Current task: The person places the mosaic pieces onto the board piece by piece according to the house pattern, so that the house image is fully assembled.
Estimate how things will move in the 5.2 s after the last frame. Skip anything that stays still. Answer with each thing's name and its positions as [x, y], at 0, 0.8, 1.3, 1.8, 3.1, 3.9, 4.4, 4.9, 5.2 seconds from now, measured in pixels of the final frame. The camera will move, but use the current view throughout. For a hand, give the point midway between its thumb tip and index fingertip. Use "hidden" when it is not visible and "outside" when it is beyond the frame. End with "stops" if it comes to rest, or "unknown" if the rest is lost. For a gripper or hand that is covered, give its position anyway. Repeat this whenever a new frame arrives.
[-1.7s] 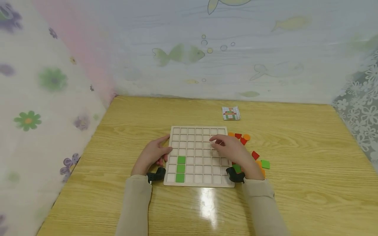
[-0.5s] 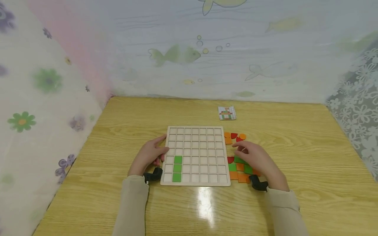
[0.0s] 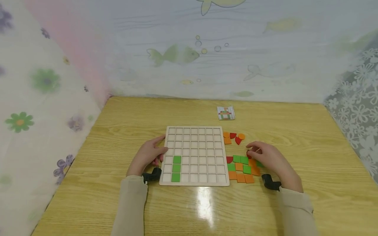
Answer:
orange square tile: [252, 163] [250, 163] [251, 163] [251, 162] [244, 153] [231, 158] [219, 160] [209, 165] [208, 164]
right hand: [245, 151] [247, 163] [248, 164] [248, 163] [238, 154] [227, 156] [215, 159] [204, 164] [204, 162]

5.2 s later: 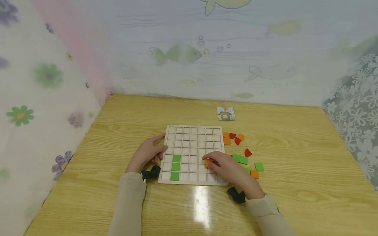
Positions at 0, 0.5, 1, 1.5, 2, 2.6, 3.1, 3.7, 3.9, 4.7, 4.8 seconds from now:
orange square tile: [208, 163] [204, 161] [201, 161] [196, 163] [192, 166] [186, 172] [184, 175] stops
right hand: [203, 161] [200, 160] [197, 160] [192, 161] [188, 164] [183, 169] [181, 172] [182, 174] [182, 174] stops

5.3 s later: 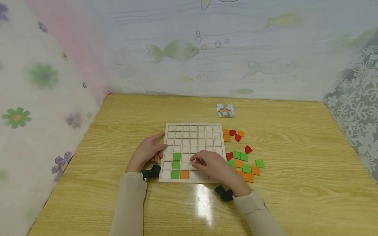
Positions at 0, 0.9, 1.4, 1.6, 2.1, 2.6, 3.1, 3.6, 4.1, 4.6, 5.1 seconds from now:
orange square tile: [227, 138] [227, 138] [227, 138] [227, 138] [227, 138] [228, 141] [229, 146] [230, 145] [229, 144] [226, 144] [219, 149]
right hand: [190, 163] [208, 150] [215, 147] [220, 143] [225, 138] [225, 141] [226, 147] [226, 146] [225, 144] [222, 143] [215, 149]

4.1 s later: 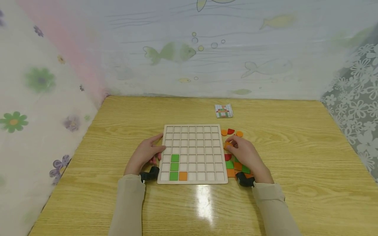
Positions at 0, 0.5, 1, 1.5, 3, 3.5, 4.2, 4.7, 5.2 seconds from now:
orange square tile: [227, 145] [224, 145] [217, 149] [211, 155] [195, 167] [193, 171] [192, 175] stops
right hand: [223, 144] [220, 144] [214, 150] [209, 153] [192, 165] [190, 168] [189, 172] [190, 174] [192, 171]

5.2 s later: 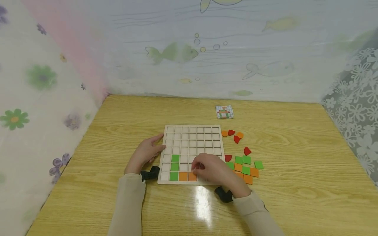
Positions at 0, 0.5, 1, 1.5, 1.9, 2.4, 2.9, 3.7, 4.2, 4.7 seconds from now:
right hand: [192, 171] [198, 163] [207, 158] [218, 156] [224, 156] [230, 156] [237, 158] [243, 159] stops

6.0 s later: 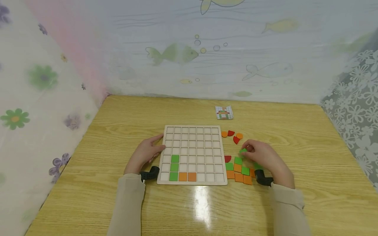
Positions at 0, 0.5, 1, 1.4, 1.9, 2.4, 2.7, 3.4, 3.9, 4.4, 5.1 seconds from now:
green square tile: [243, 151] [233, 154] [225, 156] [220, 159] [214, 163] [208, 168] [205, 170] [201, 175] stops
right hand: [240, 152] [231, 154] [222, 156] [218, 158] [212, 161] [205, 165] [201, 169] [198, 173] [198, 174] [198, 174] [211, 168]

